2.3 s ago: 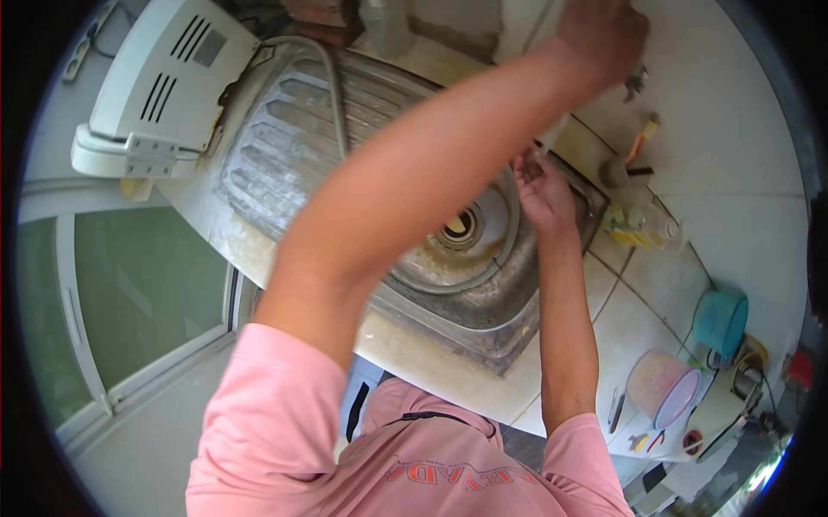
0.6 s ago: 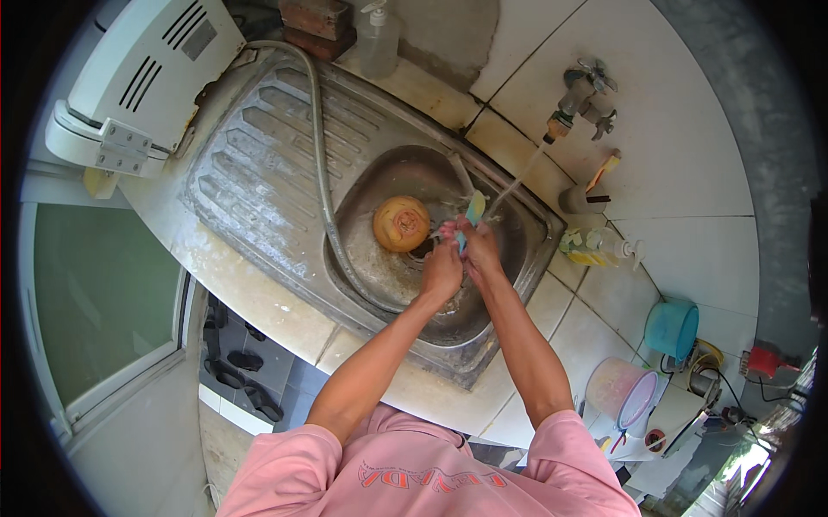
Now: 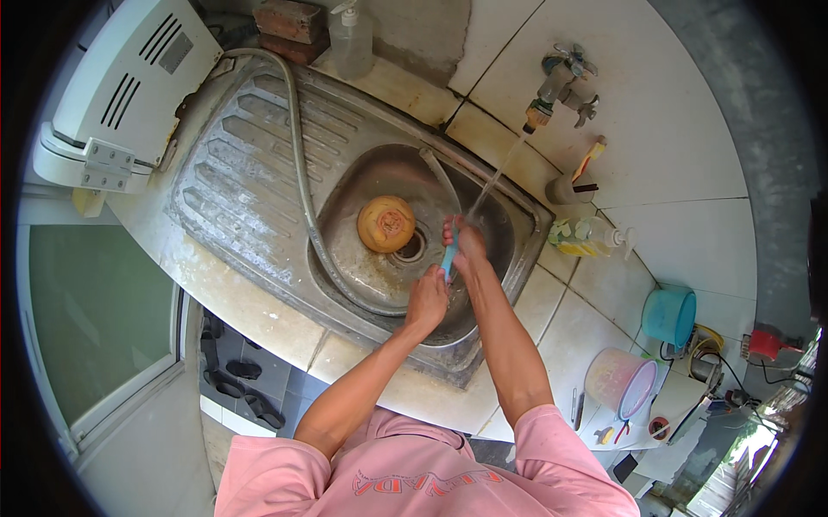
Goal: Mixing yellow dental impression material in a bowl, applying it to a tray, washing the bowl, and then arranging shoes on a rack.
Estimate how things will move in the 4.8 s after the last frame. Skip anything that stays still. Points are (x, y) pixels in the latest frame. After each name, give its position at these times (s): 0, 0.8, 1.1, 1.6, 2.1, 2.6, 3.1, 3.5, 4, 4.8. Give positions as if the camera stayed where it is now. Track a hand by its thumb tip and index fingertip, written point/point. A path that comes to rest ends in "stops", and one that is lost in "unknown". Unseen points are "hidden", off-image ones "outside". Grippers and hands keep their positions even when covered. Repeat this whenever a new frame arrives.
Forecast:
blue plastic spatula: (450, 253) (441, 233) (450, 240) (609, 182) (593, 171) stops
orange mixing bowl: (386, 224) (386, 224) (386, 224) (386, 224) (375, 228) (435, 219) (443, 218) (444, 232) (439, 225) (450, 221)
left hand: (446, 268)/(449, 280) (430, 242)/(434, 259) (453, 215)/(464, 232) (474, 209)/(478, 211) (378, 249)/(381, 202) (419, 199)/(438, 208) (424, 196)/(445, 203) (445, 195)/(448, 194) (416, 190)/(430, 199) (441, 199)/(448, 213)
right hand: (463, 207)/(448, 216) (460, 205)/(449, 212) (470, 214)/(471, 217) (642, 187)/(652, 184) (448, 216)/(444, 215) (441, 229)/(438, 221) (436, 259)/(426, 232) (445, 215)/(442, 215) (427, 250)/(421, 228) (411, 246)/(415, 221)

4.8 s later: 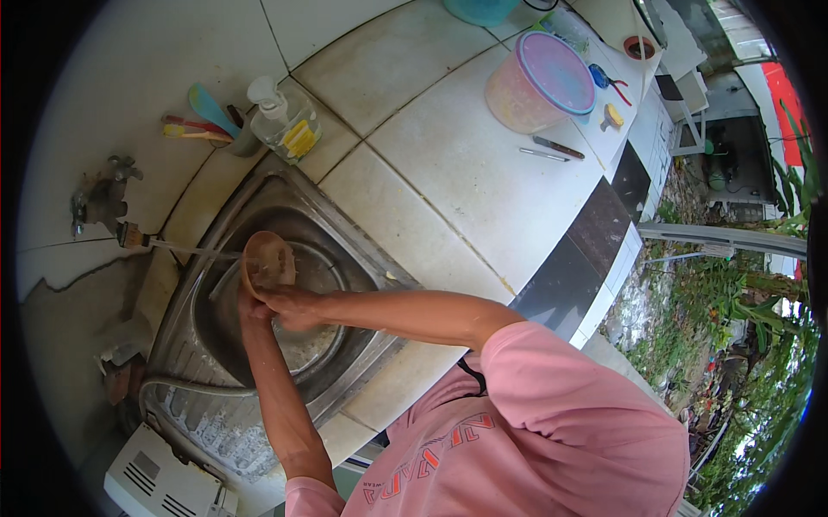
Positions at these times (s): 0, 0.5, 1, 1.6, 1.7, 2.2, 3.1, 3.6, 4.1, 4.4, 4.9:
orange mixing bowl: (268, 265) (272, 278) (264, 276) (224, 289) (189, 280) (177, 247) stops
left hand: (252, 261)/(271, 250) (246, 268)/(263, 252) (250, 270)/(267, 256) (203, 282)/(199, 280) (177, 266)/(161, 275) (213, 255)/(222, 245) (229, 210)/(231, 219) (227, 248)/(242, 237) (301, 320)/(329, 305) (103, 259)/(87, 244) (85, 204)/(78, 201)
right hand: (287, 307)/(265, 298) (286, 308)/(263, 291) (291, 311)/(266, 296) (292, 279)/(279, 272) (274, 260)/(265, 259) (228, 225)/(217, 237) (214, 249)/(206, 262) (231, 265)/(233, 245) (236, 243)/(233, 249) (208, 251)/(200, 252) (296, 339)/(299, 329)

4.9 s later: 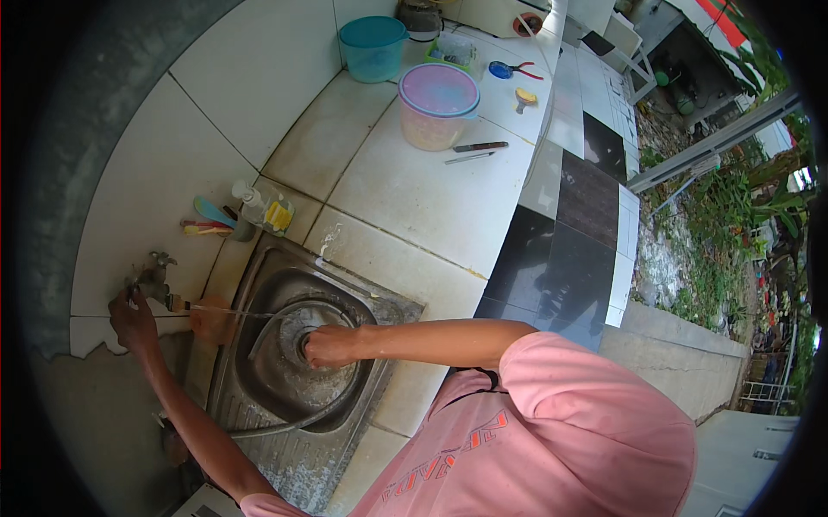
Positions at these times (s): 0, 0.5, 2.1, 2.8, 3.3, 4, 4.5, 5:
metal tap handle: (132, 287) (132, 296) (219, 165) (219, 165) hidden hidden hidden hidden
wooden-handled knife and thin metal tool: (477, 151) (477, 151) (483, 154) (506, 201) (604, 280) (579, 259) (575, 255) (582, 254)
left hand: (133, 293)/(126, 293) (136, 305)/(120, 295) (478, 164)/(478, 151) (517, 209)/(507, 207) (604, 275)/(607, 281) (578, 255)/(583, 251) (574, 254)/(577, 257) (579, 254)/(584, 259)
right hand: (318, 367)/(319, 360) (580, 355)/(587, 343) (614, 203)/(609, 205) (531, 82)/(526, 70) (530, 69)/(523, 59) (559, 192)/(556, 193) (535, 188)/(540, 187) (536, 188)/(537, 186)

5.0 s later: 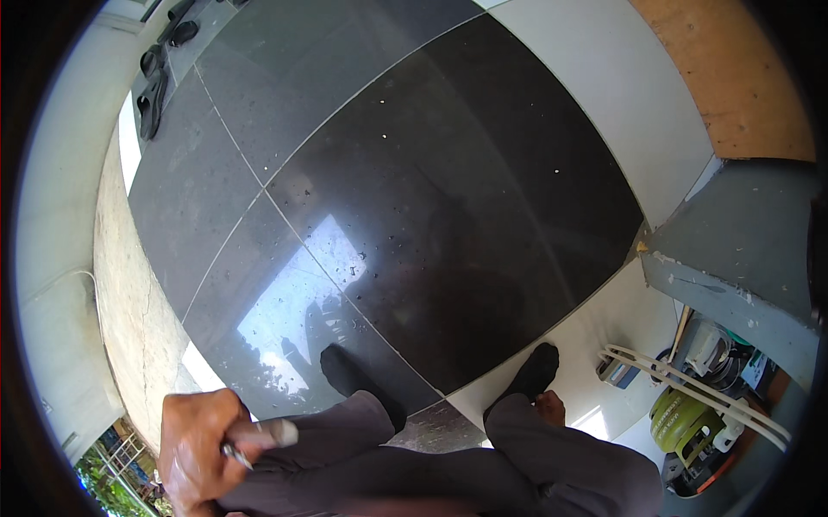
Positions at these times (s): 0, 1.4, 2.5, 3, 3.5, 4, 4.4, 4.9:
wooden-handled knife and thin metal tool: (256, 442) (191, 374) (442, 481) (483, 462) hidden hidden hidden hidden
left hand: (267, 429)/(234, 425) (202, 383)/(196, 404) (383, 467)/(392, 481) (441, 481)/(456, 491) (474, 481)/(494, 485) (472, 472)/(492, 473) (468, 470)/(488, 469) (432, 500)/(453, 499)
right hand: (537, 395)/(536, 400) (538, 363)/(538, 365) (394, 95)/(396, 92) (350, 245)/(353, 242) (387, 373)/(379, 367) (508, 366)/(508, 351) (493, 358)/(481, 336) (395, 255)/(412, 229)

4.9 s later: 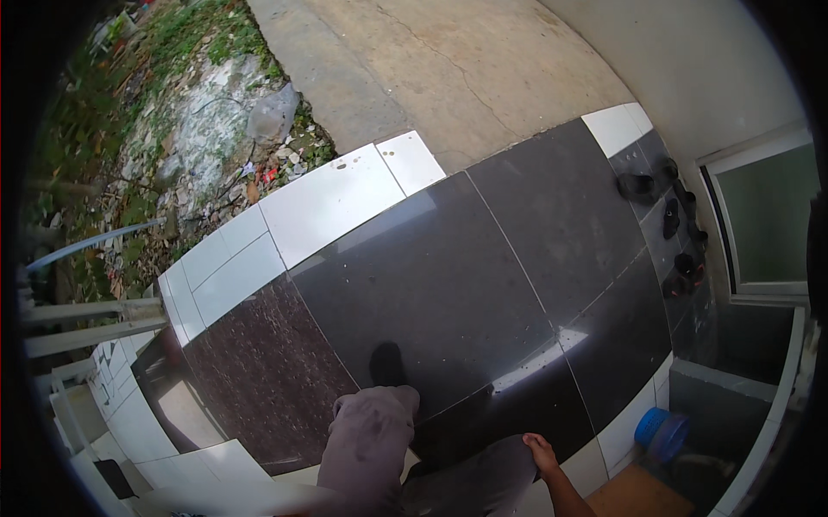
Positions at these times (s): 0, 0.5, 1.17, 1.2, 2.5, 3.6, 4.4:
wooden-handled knife and thin metal tool: hidden (233, 489) (660, 361) (673, 359) (716, 211) (696, 273) (702, 279)
pair of black flip-flops with red straps: (684, 278) (684, 278) (684, 278) (684, 278) (684, 278) (686, 267) (707, 305)
left hand: (350, 466)/(351, 476) (252, 498)/(252, 493) (682, 309)/(653, 328) (692, 314)/(664, 334) (716, 210)/(714, 208) (700, 279)/(690, 266) (703, 281)/(700, 276)
right hand: (525, 440)/(527, 437) (451, 499)/(464, 480) (658, 434)/(643, 413) (673, 427)/(659, 405) (693, 302)/(689, 304) (698, 265)/(700, 263) (705, 275)/(710, 277)

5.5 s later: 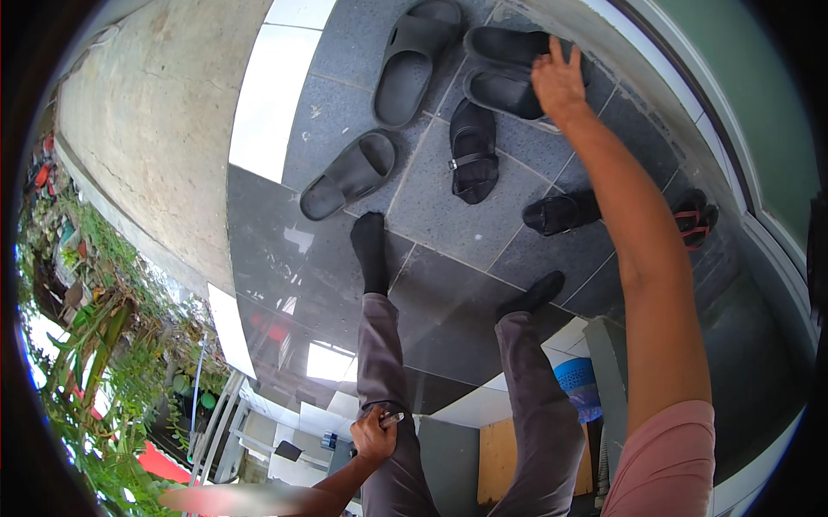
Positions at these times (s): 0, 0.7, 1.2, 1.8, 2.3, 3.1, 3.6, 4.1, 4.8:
wooden-handled knife and thin metal tool: (388, 419) (388, 417) (386, 419) (391, 417) (378, 417) (372, 415) (383, 424) (391, 417) (362, 420)
pair of black slides with grey straps: (520, 71) (645, 158) (645, 158) (645, 158) (645, 158) (645, 158) (644, 161) (451, 71) (358, 38)
dark grey rubber slide sandal: (415, 62) (415, 62) (157, 107) (127, 97) stops
black buckled shoe: (474, 150) (474, 150) (474, 150) (477, 132) (330, 60) (246, 59) stops
black buckled shoe: (564, 212) (564, 212) (564, 212) (564, 212) (564, 212) (488, 111) (283, 3) stops
left hand: (392, 418)/(385, 415) (388, 416)/(381, 413) (385, 416)/(380, 418) (391, 416)/(385, 411) (379, 416)/(375, 414) (373, 414)/(369, 415) (385, 420)/(381, 419) (393, 416)/(388, 414) (370, 420)/(362, 405)
right hand: (546, 79)/(540, 60) (566, 132)/(576, 116) (368, 142)/(389, 144) (471, 147)/(486, 137) (296, 94)/(303, 82) (477, 125)/(476, 117) (645, 177)/(657, 159) (464, 68)/(471, 60) (680, 218)/(682, 213)

